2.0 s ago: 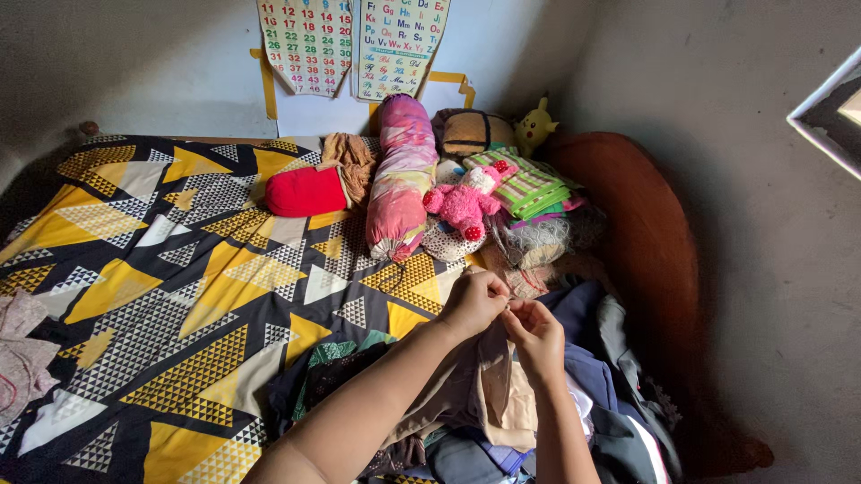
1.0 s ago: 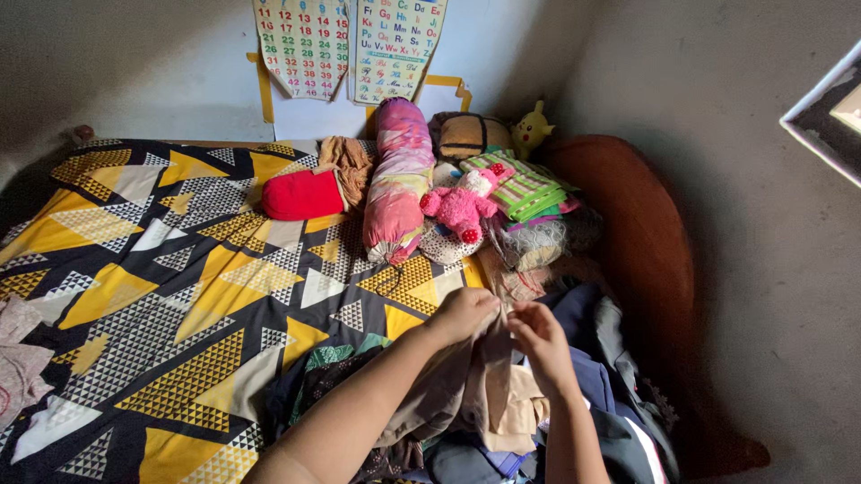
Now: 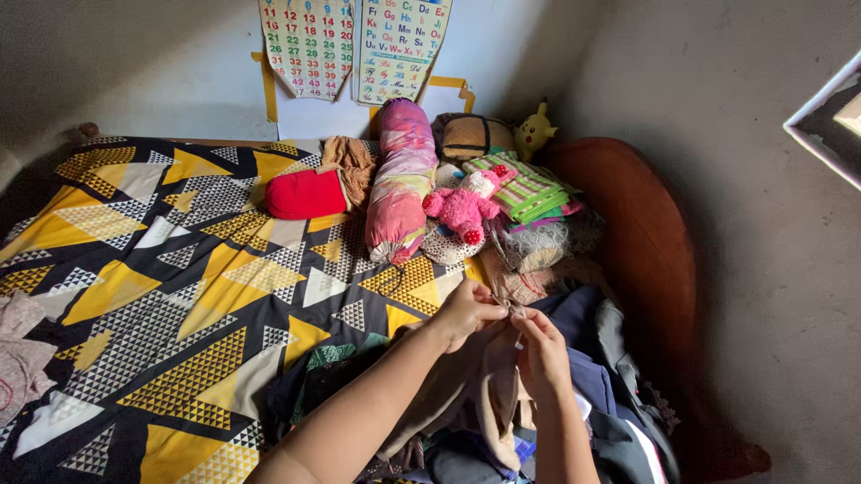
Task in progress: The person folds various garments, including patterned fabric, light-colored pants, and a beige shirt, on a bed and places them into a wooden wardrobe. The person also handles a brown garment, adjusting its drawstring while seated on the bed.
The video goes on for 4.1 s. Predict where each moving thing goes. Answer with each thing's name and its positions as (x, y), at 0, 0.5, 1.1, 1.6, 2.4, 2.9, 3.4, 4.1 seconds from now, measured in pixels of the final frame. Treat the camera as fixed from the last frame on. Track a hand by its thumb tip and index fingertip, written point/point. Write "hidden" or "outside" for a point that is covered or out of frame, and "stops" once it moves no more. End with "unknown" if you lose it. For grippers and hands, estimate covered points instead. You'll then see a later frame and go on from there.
left hand: (501, 311)/(492, 294) (500, 300)/(492, 299) (504, 306)/(508, 301) (505, 309)/(510, 306) (504, 301)/(501, 293) (511, 322)/(498, 324) (493, 287)/(487, 301) (501, 331)/(515, 307)
right hand: (518, 318)/(514, 316) (523, 311)/(520, 309) (512, 314)/(510, 307) (514, 318)/(511, 316) (513, 322)/(516, 320) (528, 313)/(528, 311) (501, 340)/(504, 343) (512, 321)/(508, 322)

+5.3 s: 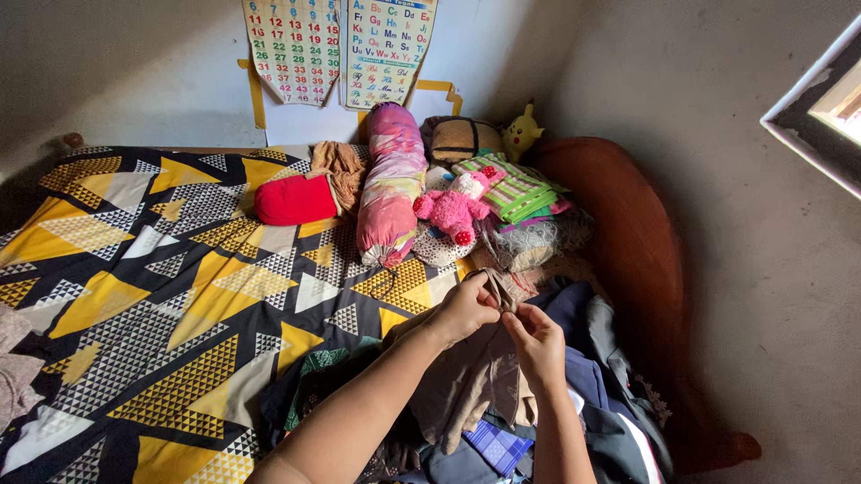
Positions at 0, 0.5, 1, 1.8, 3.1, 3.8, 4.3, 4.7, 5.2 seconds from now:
beige button-up shirt: (474, 376) (476, 380) (475, 381) (470, 371) (479, 358) (473, 371) stops
left hand: (498, 313)/(498, 298) (495, 315)/(496, 284) (498, 307)/(497, 288) (490, 287)/(489, 296) (462, 300)/(467, 300) (498, 309)/(498, 305) stops
right hand: (506, 315)/(506, 310) (502, 322)/(505, 319) (502, 321)/(504, 320) (494, 335)/(494, 331) (533, 312)/(535, 308) (508, 314)/(503, 309) (510, 318)/(504, 313) (498, 321)/(503, 318) (513, 314)/(510, 313)

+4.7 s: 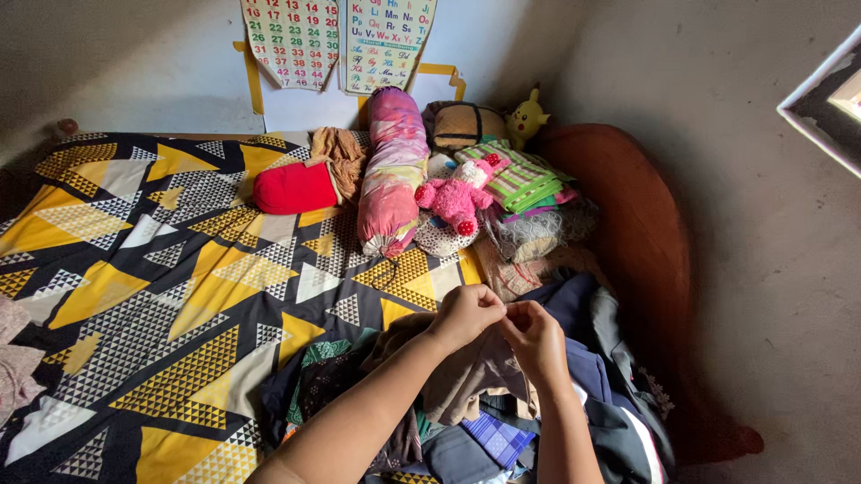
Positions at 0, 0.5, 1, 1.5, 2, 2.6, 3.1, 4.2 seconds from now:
beige button-up shirt: (476, 372) (473, 371) (474, 367) (467, 357) (466, 358) (466, 357) (472, 361) (475, 367)
left hand: (502, 309)/(496, 308) (502, 306)/(498, 302) (499, 311)/(503, 315) (489, 286)/(491, 293) (495, 289)/(498, 294) (488, 285)/(491, 293) (486, 322)/(508, 297) (502, 313)/(503, 303)

